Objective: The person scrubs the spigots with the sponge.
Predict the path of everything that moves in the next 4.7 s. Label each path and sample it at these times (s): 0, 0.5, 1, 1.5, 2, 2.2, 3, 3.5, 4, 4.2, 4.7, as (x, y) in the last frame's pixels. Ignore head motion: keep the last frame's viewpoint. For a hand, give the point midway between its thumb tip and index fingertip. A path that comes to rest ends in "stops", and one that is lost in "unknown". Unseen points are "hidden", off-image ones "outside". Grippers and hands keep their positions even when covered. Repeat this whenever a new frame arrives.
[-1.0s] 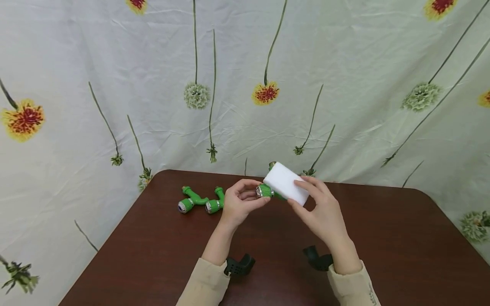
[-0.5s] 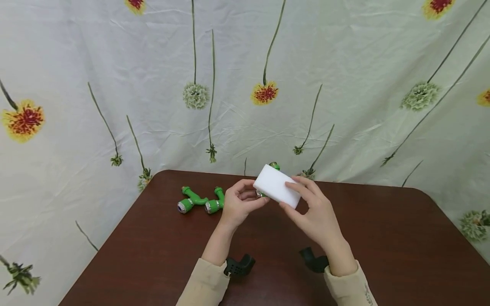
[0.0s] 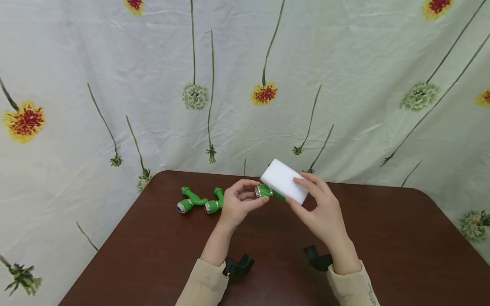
white sponge: (284, 181) (301, 176) (305, 174) stops
green spigot: (272, 192) (276, 188) (274, 193) (271, 201) (271, 210) (270, 212) stops
left hand: (253, 192) (253, 192) (252, 195) (251, 204) (249, 210) (249, 211) (239, 201) (211, 191) (198, 193) (199, 196) (202, 202)
right hand: (282, 191) (296, 186) stops

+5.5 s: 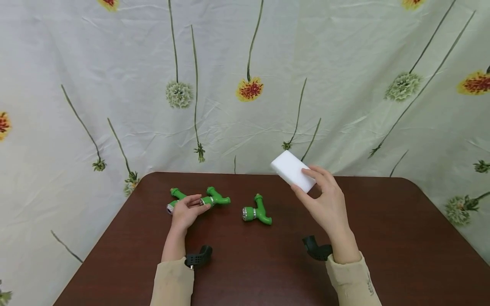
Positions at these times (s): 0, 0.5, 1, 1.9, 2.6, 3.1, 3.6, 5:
white sponge: (293, 171) (292, 171) (291, 172) (278, 180) (290, 177) (270, 186) (275, 183) (284, 182)
green spigot: (215, 198) (217, 199) (235, 188) (259, 188) (264, 189) (249, 195) (255, 193) (256, 187)
left hand: (196, 199) (198, 201) (214, 191) (240, 192) (244, 194) (242, 193) stops
right hand: (288, 181) (287, 181) (286, 181) (275, 188) (284, 185) (269, 194) (273, 191) (280, 189)

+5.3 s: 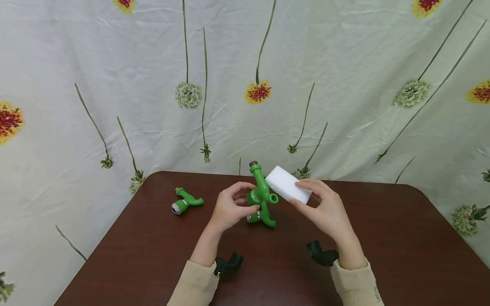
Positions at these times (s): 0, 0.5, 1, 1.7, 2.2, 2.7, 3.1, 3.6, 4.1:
white sponge: (288, 184) (285, 185) (299, 175) (290, 176) (290, 177) (290, 176) (296, 176) (291, 180) (285, 185)
right hand: (284, 193) (284, 195) (293, 186) (287, 186) (287, 187) (287, 187) (292, 186) (287, 189) (282, 194)

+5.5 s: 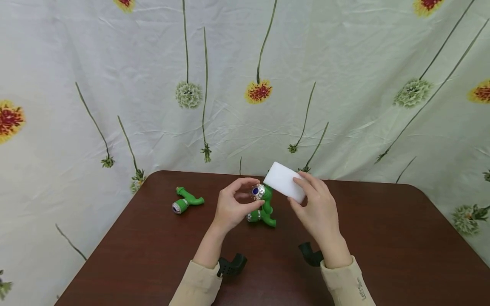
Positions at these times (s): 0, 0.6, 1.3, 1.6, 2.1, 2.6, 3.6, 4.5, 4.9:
white sponge: (285, 182) (294, 177) (285, 184) (290, 182) (282, 185) (276, 186) (285, 181) stops
right hand: (283, 188) (288, 185) (282, 191) (285, 189) (279, 194) (275, 195) (281, 190) stops

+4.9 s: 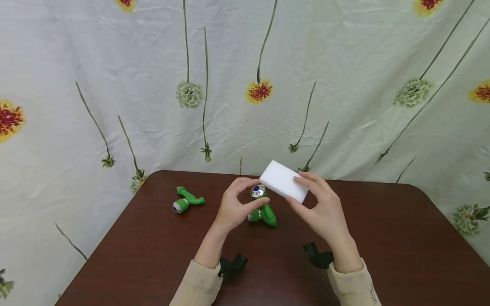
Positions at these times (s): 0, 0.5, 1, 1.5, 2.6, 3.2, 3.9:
white sponge: (284, 181) (280, 186) (277, 185) (275, 185) (275, 184) (287, 178) (282, 178)
green spigot: (261, 196) (264, 199) (256, 194) (253, 192) (250, 189) (262, 187) (264, 188)
left hand: (254, 191) (254, 197) (250, 194) (247, 193) (242, 187) (247, 190) (247, 188)

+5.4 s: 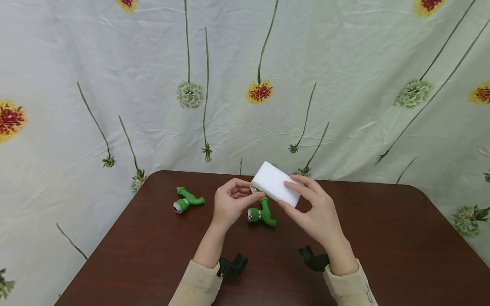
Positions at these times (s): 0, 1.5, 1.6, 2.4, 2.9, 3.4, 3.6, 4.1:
white sponge: (276, 184) (286, 182) (283, 185) (301, 176) (292, 175) (293, 181) (298, 181) (302, 177)
green spigot: (256, 190) (259, 179) (257, 179) (260, 174) (266, 176) (261, 174) (260, 173) (248, 174)
left hand: (248, 190) (241, 186) (241, 186) (238, 183) (240, 186) (237, 183) (236, 182) (225, 178)
right hand: (273, 195) (286, 191) (283, 193) (297, 184) (288, 184) (290, 191) (296, 190) (300, 187)

